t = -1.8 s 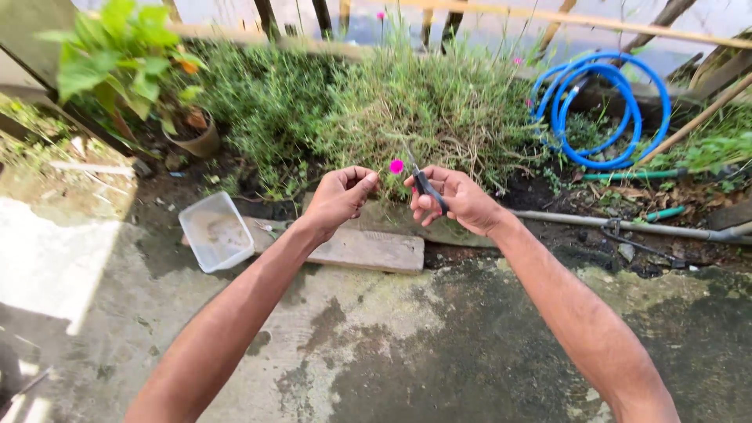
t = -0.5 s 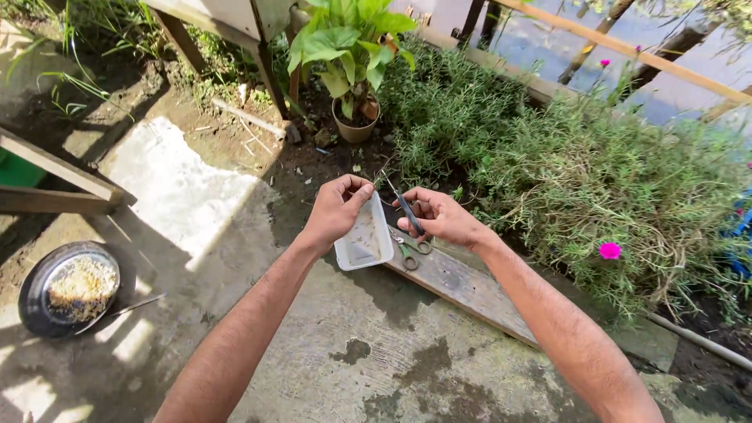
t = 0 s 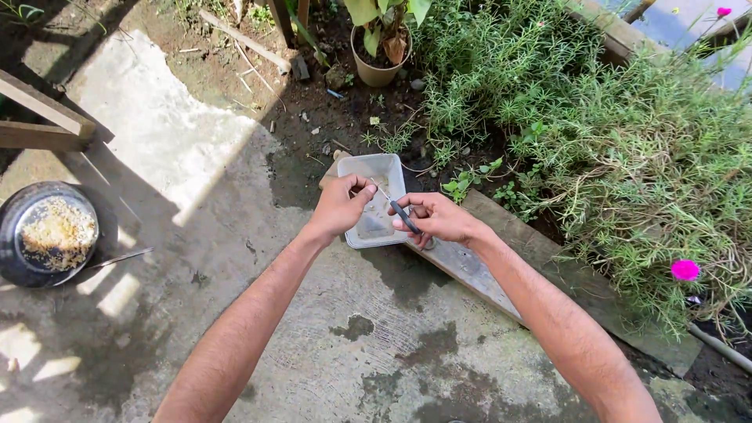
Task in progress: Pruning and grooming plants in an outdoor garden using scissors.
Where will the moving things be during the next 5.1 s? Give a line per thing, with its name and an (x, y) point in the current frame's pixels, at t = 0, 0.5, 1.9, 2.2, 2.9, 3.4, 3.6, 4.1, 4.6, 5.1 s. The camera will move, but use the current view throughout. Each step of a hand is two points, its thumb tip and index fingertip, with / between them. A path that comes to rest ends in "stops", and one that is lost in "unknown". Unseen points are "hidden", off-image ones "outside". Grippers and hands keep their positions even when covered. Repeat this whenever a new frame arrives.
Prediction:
black and pink scissors: (401, 213) (403, 208) (672, 249) (738, 298) (656, 293) (641, 292) (644, 297) (601, 287) (581, 273) (565, 264)
left hand: (373, 189)/(373, 191) (365, 195)/(363, 194) (638, 227)/(620, 211) (693, 260)/(676, 243) (597, 252)/(585, 246) (604, 283)/(596, 275) (606, 274)/(599, 271) (564, 234)/(555, 231) (569, 230)/(563, 226) (586, 238)/(581, 237)
right hand: (397, 224)/(391, 215) (396, 215)/(394, 212) (749, 324)/(725, 276) outside (720, 339)/(701, 308) (709, 337)/(684, 303) (710, 339)/(686, 307) (664, 326)/(638, 297) (635, 311)/(614, 284) (616, 298)/(595, 275)

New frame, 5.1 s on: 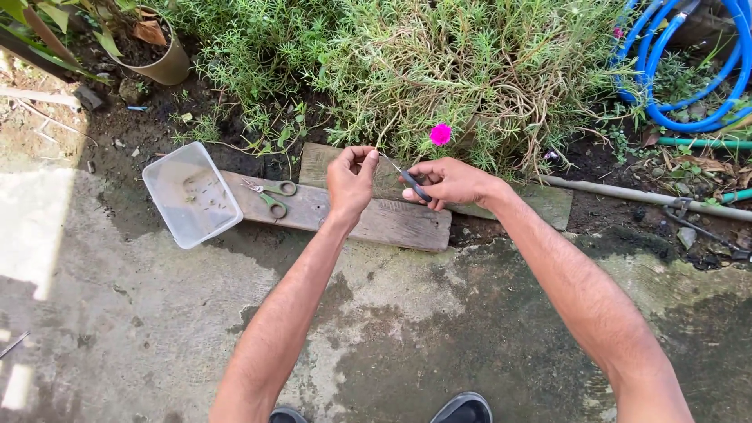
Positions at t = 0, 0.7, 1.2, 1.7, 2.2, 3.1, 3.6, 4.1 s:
black and pink scissors: (409, 180) (391, 177) (364, 202) (372, 216) (374, 226) (374, 226) (374, 226) hidden
left hand: (375, 152)/(375, 152) (361, 161)/(361, 160) (316, 175)/(312, 173) (299, 177)/(299, 172) (163, 163)/(188, 157) outside (88, 212)/(87, 205) (93, 213)/(94, 208)
right hand: (405, 198)/(400, 183) (386, 192)/(382, 181) (373, 214)/(379, 206) (357, 207)/(361, 204) (191, 174)/(164, 154) (10, 152)/(21, 155) (154, 182)/(159, 186) (157, 195)/(154, 187)

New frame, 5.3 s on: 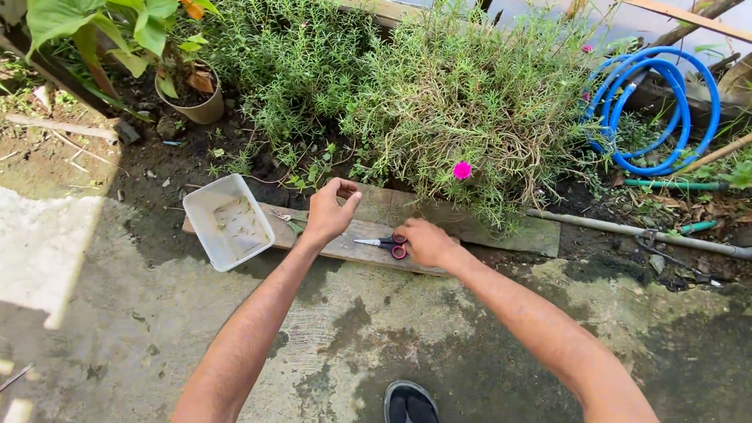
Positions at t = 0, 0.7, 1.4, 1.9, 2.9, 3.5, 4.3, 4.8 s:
black and pink scissors: (387, 244) (384, 233) (413, 173) (382, 139) (448, 120) (544, 115) (511, 168) (511, 190)
left hand: (358, 194)/(353, 189) (348, 189)/(342, 184) (356, 130)/(351, 121) (265, 122)/(257, 114) (356, 153)/(344, 154) (454, 149)/(437, 150) (440, 172)/(427, 170) (452, 206)/(441, 204)
right hand: (405, 249)/(396, 235) (396, 244)/(392, 228) (397, 212)/(412, 185) (358, 186)/(357, 153) (487, 164)/(456, 134) (607, 156)/(556, 137) (544, 208)/(526, 195) (552, 221)/(529, 207)

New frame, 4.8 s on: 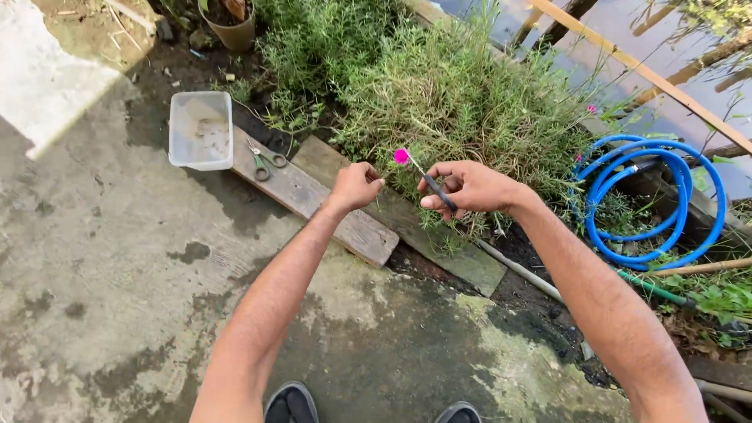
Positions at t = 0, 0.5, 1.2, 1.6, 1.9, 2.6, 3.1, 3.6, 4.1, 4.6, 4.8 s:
black and pink scissors: (432, 186) (451, 199) (436, 213) (426, 212) (423, 208) (415, 203) (433, 195) (580, 141) (621, 162) (673, 174) (679, 178)
small plant sprig: hidden hidden (400, 186) (397, 185) (399, 184) (395, 182) (401, 171) (519, 147) (568, 164) (601, 180) (614, 174)
left hand: (382, 183)/(375, 180) (409, 193)/(407, 196) (394, 187)/(398, 183) (395, 186)/(394, 188) (396, 185)/(395, 187) (395, 182)/(395, 186) (399, 175)/(402, 172) (509, 154)/(510, 148) (560, 173)/(568, 161) (582, 175)/(572, 167) (599, 182)/(590, 169)
right hand: (424, 204)/(421, 192) (444, 216)/(431, 195) (430, 228)/(418, 205) (420, 223)/(411, 206) (415, 217)/(406, 199) (410, 213)/(398, 195) (426, 210)/(413, 193) (554, 153)/(549, 127) (584, 174)/(585, 144) (626, 181)/(630, 153) (634, 184)/(634, 158)

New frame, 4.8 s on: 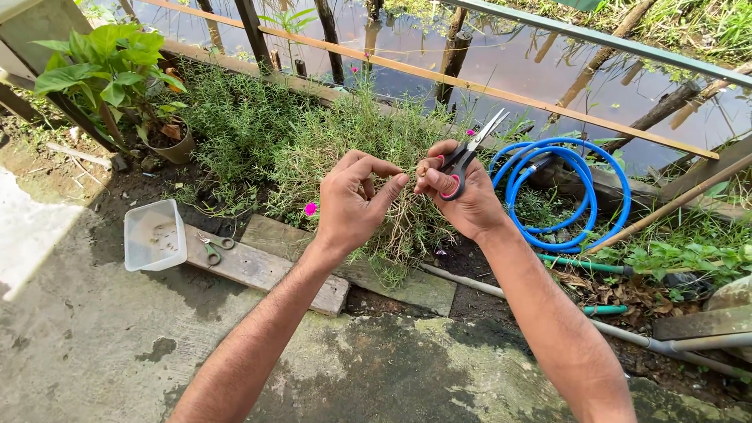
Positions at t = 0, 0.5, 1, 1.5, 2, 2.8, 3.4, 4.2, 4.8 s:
black and pink scissors: (465, 157) (463, 158) (430, 164) (345, 168) (217, 176) (110, 184) (122, 229) (126, 231) (148, 222)
left hand: (404, 178)/(396, 171) (412, 179)/(414, 160) (382, 188)/(379, 182) (306, 200)/(298, 195) (129, 175)/(130, 176) (29, 187)/(35, 189) (84, 214)/(89, 216) (102, 225)/(106, 225) (101, 226)/(103, 224)
right hand: (434, 172)/(432, 153) (431, 179)/(429, 156) (391, 187)/(394, 159) (315, 197)/(320, 163) (183, 190)/(206, 184) (86, 205)/(110, 190) (98, 240)/(119, 243) (109, 244)/(129, 244) (124, 230)/(144, 230)

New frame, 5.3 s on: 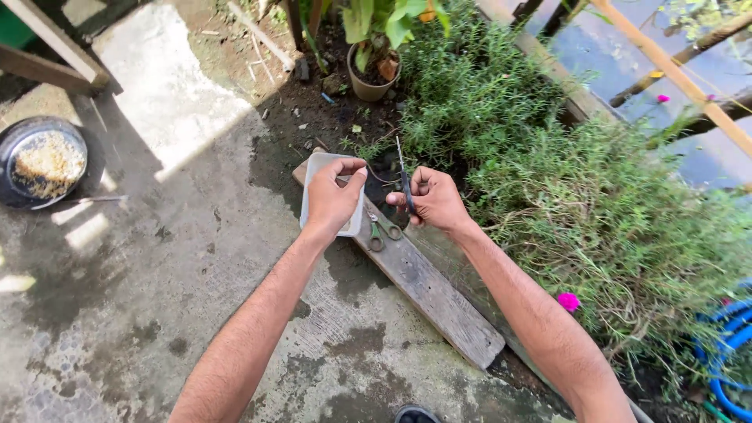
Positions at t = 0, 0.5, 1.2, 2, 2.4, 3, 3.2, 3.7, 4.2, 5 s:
black and pink scissors: (405, 183) (485, 211) (394, 226) stops
dried brown leaf: (388, 68) (388, 68) (388, 68) (388, 68) hidden hidden hidden hidden hidden (400, 86)
left hand: (363, 171)/(363, 163) (447, 183)/(446, 175) (365, 187)/(363, 183) (395, 119)/(387, 107) (379, 83)/(375, 66) (364, 66)/(359, 59) (373, 53)/(362, 54) (382, 60)/(378, 48) (382, 63)/(378, 58) (391, 46)/(388, 47)
right hand: (391, 197)/(415, 194) (473, 234)/(498, 225) (403, 232)/(410, 224) (419, 131)/(427, 122) (415, 72)/(424, 61) (407, 68)/(414, 65) (409, 69)/(414, 66) (397, 65)/(400, 67) (384, 63)/(394, 66) (414, 54)/(411, 58)

